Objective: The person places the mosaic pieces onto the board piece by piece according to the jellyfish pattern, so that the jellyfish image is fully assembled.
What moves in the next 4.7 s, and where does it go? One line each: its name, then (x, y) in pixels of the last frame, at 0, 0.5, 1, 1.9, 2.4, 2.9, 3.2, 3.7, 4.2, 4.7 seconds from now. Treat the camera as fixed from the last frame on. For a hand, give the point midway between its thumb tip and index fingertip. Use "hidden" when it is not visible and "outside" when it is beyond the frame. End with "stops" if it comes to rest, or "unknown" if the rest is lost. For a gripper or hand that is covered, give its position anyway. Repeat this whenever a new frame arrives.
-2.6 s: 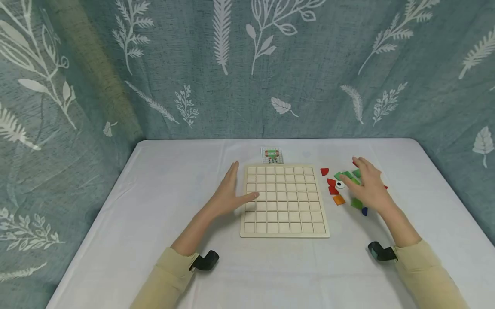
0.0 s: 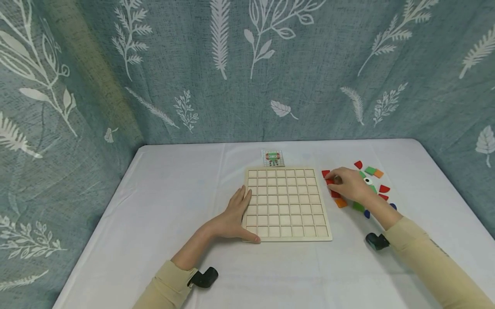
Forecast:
red quarter-circle tile: (330, 181) (330, 182) (330, 181) (305, 183) (302, 180) stops
right hand: (315, 182) (315, 181) (315, 180) (292, 183) (288, 179) (289, 178) (294, 175) (331, 173) (337, 177) (335, 177)

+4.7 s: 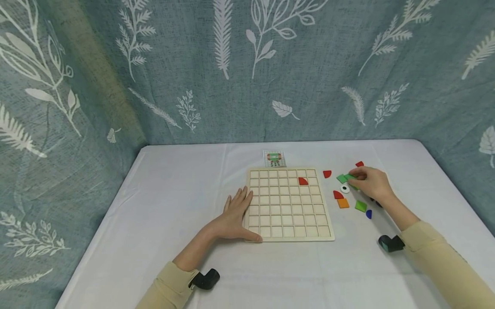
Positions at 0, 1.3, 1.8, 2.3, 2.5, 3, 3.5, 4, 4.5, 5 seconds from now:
green square tile: (350, 178) (326, 178) (295, 183) stops
green square tile: (342, 179) (342, 179) (342, 179) (342, 179) (342, 179) (342, 178) (341, 177) (339, 177) (314, 177) (292, 181)
right hand: (336, 177) (314, 178) (286, 182) (283, 181) (283, 180) (309, 173) (329, 177) (326, 176) (303, 175) (280, 180)

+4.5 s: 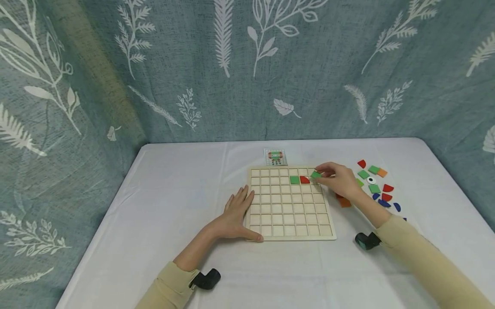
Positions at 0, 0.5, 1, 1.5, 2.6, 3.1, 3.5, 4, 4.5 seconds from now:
green square tile: (316, 176) (293, 180) (286, 181) stops
green square tile: (363, 174) (363, 174) (363, 174) (363, 174) (363, 175) (362, 175) (341, 172) (299, 177) (279, 182)
right hand: (304, 173) (282, 178) (275, 180) (277, 178) (350, 174) (350, 174) (328, 172) (288, 176) (269, 182)

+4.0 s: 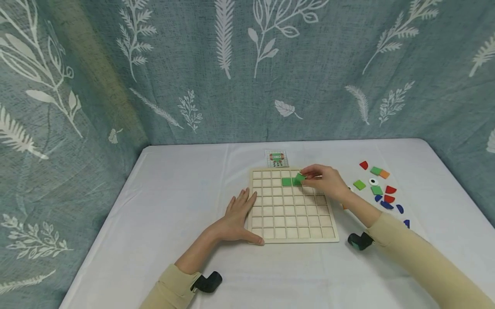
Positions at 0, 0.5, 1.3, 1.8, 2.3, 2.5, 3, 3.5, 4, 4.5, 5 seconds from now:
green square tile: (300, 178) (281, 183) (276, 183) stops
right hand: (290, 177) (271, 183) (269, 179) (294, 179) (325, 179) (334, 180) (356, 178) (361, 184) (360, 186) (355, 186) (348, 172)

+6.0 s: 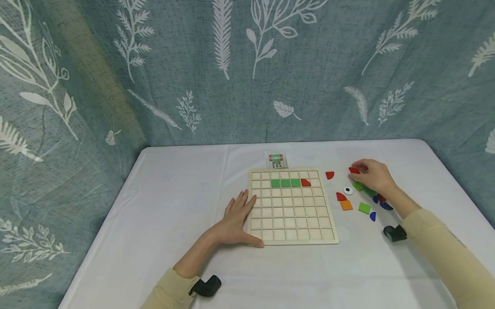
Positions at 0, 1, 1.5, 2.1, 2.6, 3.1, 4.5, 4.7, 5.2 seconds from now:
red quarter-circle tile: (354, 171) (340, 167) (301, 173) (271, 182) (266, 182) stops
right hand: (337, 170) (329, 166) (293, 171) (262, 182) (257, 181) (265, 176) (341, 173) (341, 178) (333, 194)

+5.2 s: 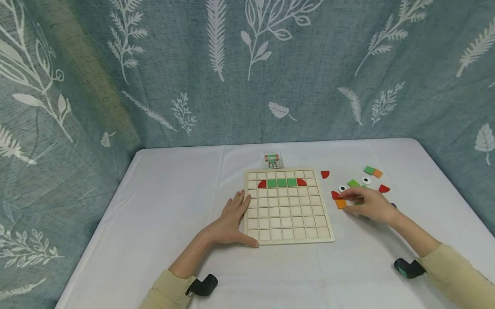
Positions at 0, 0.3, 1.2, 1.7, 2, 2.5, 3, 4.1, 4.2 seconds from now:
orange square tile: (341, 203) (338, 203) (306, 191) stops
right hand: (329, 200) (326, 201) (296, 191) (293, 190) (294, 189) (302, 183) (323, 181) (323, 198) (324, 198)

